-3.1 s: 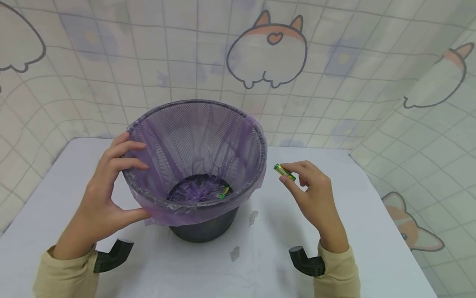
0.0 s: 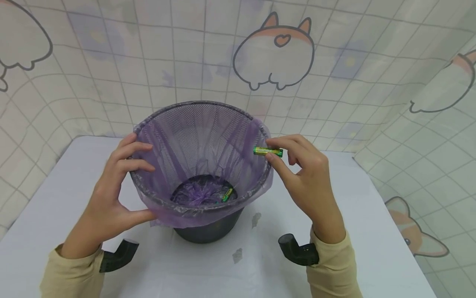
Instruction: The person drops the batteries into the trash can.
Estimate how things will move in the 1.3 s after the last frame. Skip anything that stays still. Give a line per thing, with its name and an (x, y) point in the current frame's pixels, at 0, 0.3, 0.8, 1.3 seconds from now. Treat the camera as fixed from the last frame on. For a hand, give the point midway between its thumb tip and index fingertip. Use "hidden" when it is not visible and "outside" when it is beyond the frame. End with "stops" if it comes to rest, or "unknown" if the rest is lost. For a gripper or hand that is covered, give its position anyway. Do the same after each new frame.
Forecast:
green and yellow battery: (268, 151) (257, 156) hidden hidden
right hand: (266, 150) (265, 150) (268, 152) (277, 158)

